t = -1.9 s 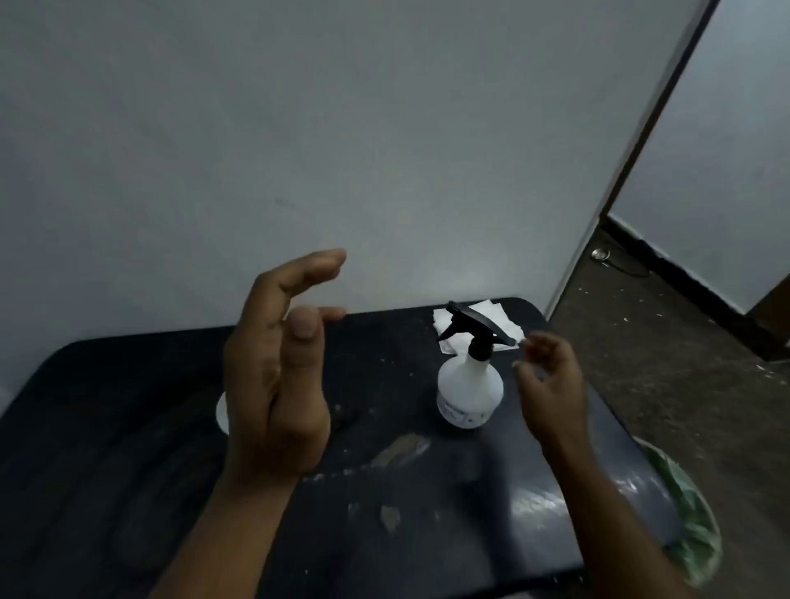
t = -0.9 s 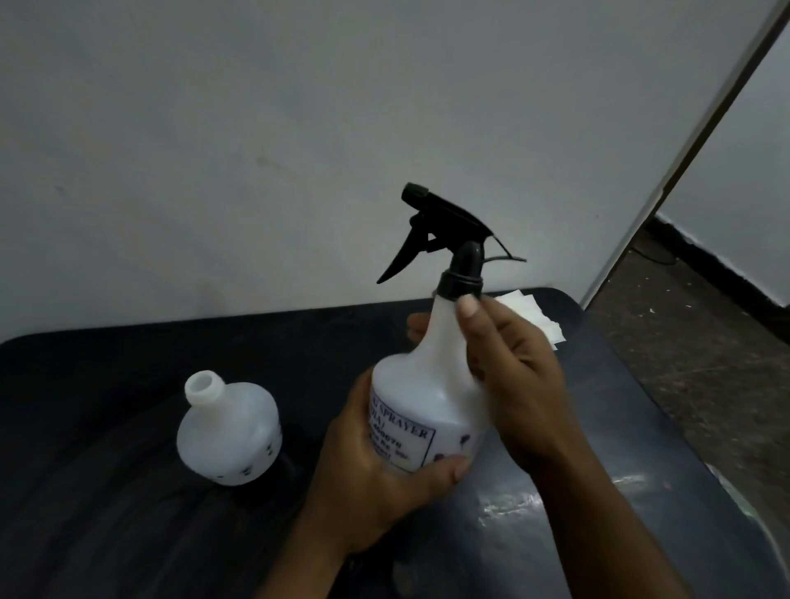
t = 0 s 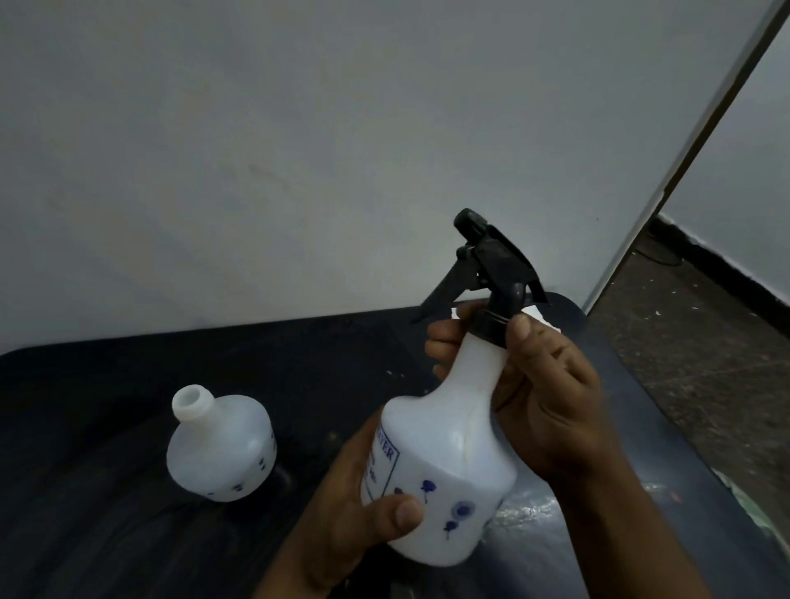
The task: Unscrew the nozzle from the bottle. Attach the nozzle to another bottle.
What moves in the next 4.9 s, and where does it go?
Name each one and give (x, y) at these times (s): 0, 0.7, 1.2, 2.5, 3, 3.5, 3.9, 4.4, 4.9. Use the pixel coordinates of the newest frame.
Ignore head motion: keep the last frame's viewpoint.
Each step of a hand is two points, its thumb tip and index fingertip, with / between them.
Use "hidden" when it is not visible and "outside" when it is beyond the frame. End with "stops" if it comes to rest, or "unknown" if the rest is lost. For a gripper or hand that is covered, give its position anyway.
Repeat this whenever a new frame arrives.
white plastic spray bottle: (444, 459) (421, 422) (439, 413) hidden (397, 446) stops
white plastic spray bottle: (221, 446) (221, 446) (221, 446) (221, 446) (221, 446) (221, 446) (229, 442) (239, 437) (251, 431)
black trigger spray nozzle: (496, 269) (509, 261) (501, 254) hidden hidden hidden hidden hidden (373, 121)
left hand: (444, 492)/(439, 399) (371, 390)/(439, 391) (486, 496)/(415, 375) unknown
right hand: (515, 309)/(456, 300) (508, 312)/(469, 297) (504, 312)/(484, 300) unknown

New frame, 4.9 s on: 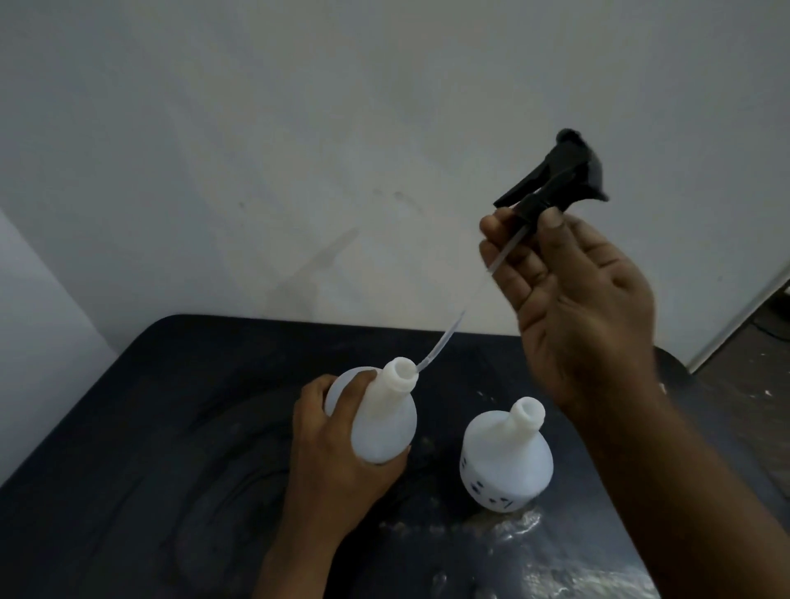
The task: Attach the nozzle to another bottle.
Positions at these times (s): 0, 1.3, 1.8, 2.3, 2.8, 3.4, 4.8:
white plastic spray bottle: (378, 416) (373, 429) (369, 428) (373, 421) (378, 430) (385, 434) (379, 443)
black trigger spray nozzle: (563, 175) (399, 318) (396, 317) (386, 283) (408, 292) (404, 323) (424, 338)
left hand: (415, 461)/(375, 374) (428, 475)/(373, 383) (428, 464)/(365, 368) (429, 453)/(383, 373) (439, 463)/(386, 369) (433, 472)/(390, 386) (437, 482)/(381, 381)
right hand: (545, 216)/(521, 210) (360, 378)/(373, 343) (341, 369)/(359, 337) (345, 355)/(357, 311) (363, 360)/(381, 308) (380, 366)/(381, 337) (378, 389)/(405, 364)

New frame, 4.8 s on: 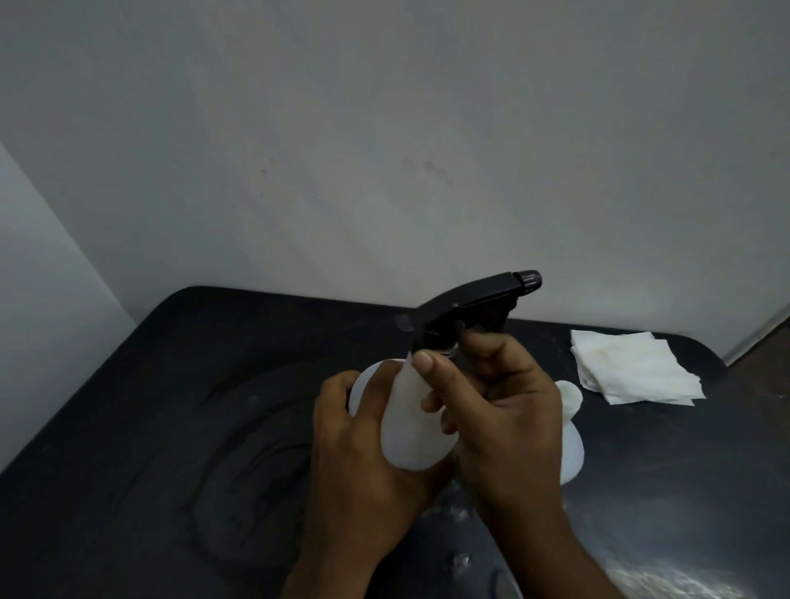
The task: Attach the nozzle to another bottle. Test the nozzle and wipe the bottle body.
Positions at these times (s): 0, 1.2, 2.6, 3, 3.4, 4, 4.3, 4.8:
white plastic spray bottle: (407, 420) (404, 413) (452, 424) (445, 564) outside outside (385, 578) outside
black trigger spray nozzle: (467, 308) (460, 290) (533, 275) (442, 359) (432, 433) (346, 419) (319, 395) (407, 461)
left hand: (469, 462)/(411, 356) (455, 444)/(395, 353) (522, 508)/(438, 360) (285, 373)/(322, 344) (136, 356)/(224, 338) (15, 363)/(124, 328) outside/(86, 338) (42, 368)/(158, 335)
right hand: (416, 360)/(443, 336) (422, 335)/(417, 316) (453, 335)/(469, 294) (388, 399)/(394, 390) (395, 463)/(393, 466) (305, 449)/(310, 485) (283, 428)/(289, 447) (367, 505)/(371, 496)

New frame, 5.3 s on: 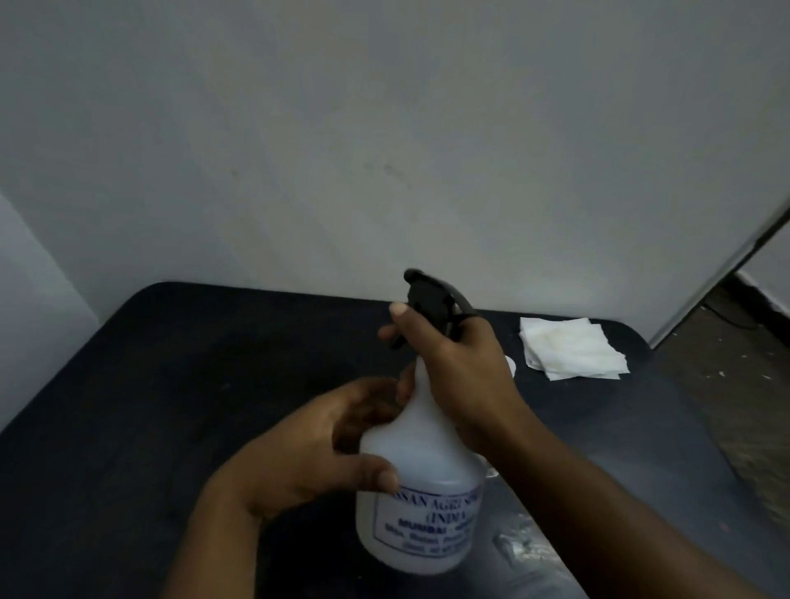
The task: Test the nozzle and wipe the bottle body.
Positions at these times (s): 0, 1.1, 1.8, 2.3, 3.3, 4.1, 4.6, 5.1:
white plastic spray bottle: (421, 488) (417, 472) (444, 398) (524, 394) (491, 383) (433, 434) (368, 457) (397, 491)
black trigger spray nozzle: (433, 303) (401, 311) (428, 242) (498, 245) (468, 239) (431, 266) (372, 304) (440, 333)
white paper towel: (571, 348) (571, 348) (571, 348) (571, 348) (548, 339) (496, 302) (422, 365) (393, 391)
left hand: (411, 488)/(421, 386) (433, 499)/(440, 406) (474, 445)/(453, 344) (554, 446)/(519, 357) (519, 446)/(491, 346) (469, 476)/(446, 359) (401, 500)/(388, 401) (435, 511)/(441, 405)
right hand: (396, 307)/(388, 330) (360, 353)/(361, 355) (410, 305)/(449, 340) (572, 304)/(572, 315) (555, 322)/(550, 337) (513, 281)/(486, 311) (413, 354)/(408, 333) (396, 375)/(375, 381)

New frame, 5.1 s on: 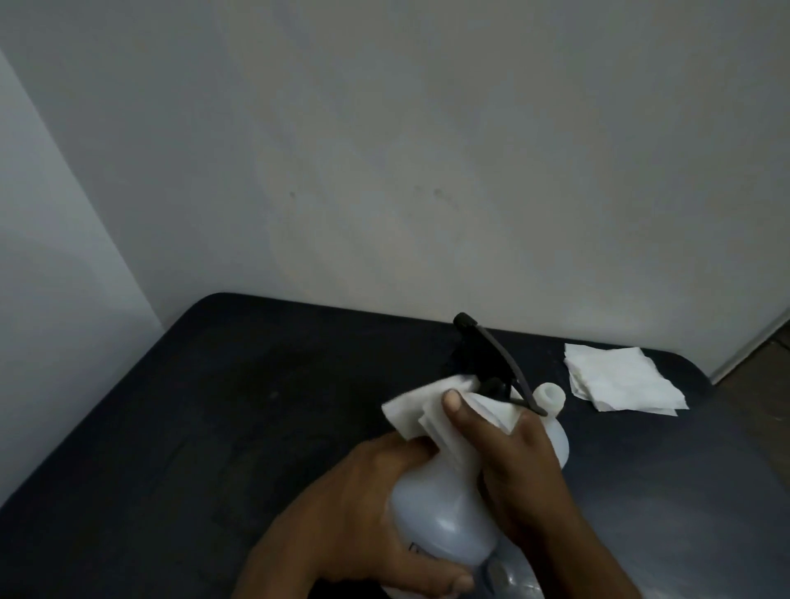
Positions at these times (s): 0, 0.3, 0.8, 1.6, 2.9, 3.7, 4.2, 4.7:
white plastic spray bottle: (444, 515) (441, 519) (435, 494) (419, 459) (471, 507) (440, 447) (438, 451) (431, 449)
black trigger spray nozzle: (490, 358) (501, 355) (479, 338) (467, 335) (537, 346) (490, 323) (489, 334) (494, 339)
white paper towel: (442, 414) (467, 418) (464, 388) (502, 382) (516, 413) (471, 371) (481, 385) (471, 391)
left hand: (482, 540)/(491, 431) (458, 566)/(484, 447) (472, 550)/(472, 438) (455, 527)/(435, 424) (493, 544)/(495, 440) (485, 504)/(453, 402) (482, 497)/(446, 394) (466, 499)/(439, 395)
right hand: (447, 398)/(423, 402) (462, 384)/(434, 411) (481, 359)/(436, 386) (504, 346)/(490, 372) (517, 359)/(503, 395) (494, 356)/(464, 381) (447, 374)/(446, 380) (456, 384)/(451, 388)

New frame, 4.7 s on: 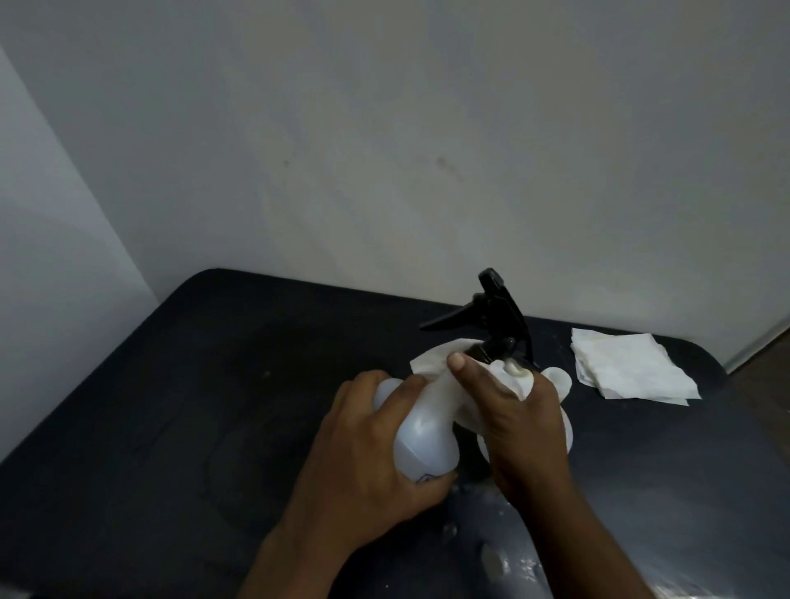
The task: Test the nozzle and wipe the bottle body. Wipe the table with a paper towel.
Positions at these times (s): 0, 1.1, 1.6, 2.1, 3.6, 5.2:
white plastic spray bottle: (423, 435) (392, 452) (211, 371) (136, 345) (96, 338) (116, 351)
black trigger spray nozzle: (496, 319) (432, 297) (149, 187) (5, 164) outside (14, 183)
white paper towel: (469, 374) (463, 380) (411, 342) (245, 489) (300, 420) hidden
left hand: (460, 489)/(434, 378) (417, 492)/(420, 393) (245, 399)/(218, 296) (174, 364)/(144, 285) (140, 342)/(101, 273) (159, 371)/(129, 291)
right hand: (452, 366)/(447, 371) (494, 340)/(456, 354) (407, 359)/(410, 320) (204, 557)/(213, 489) (297, 434)/(301, 383) unknown

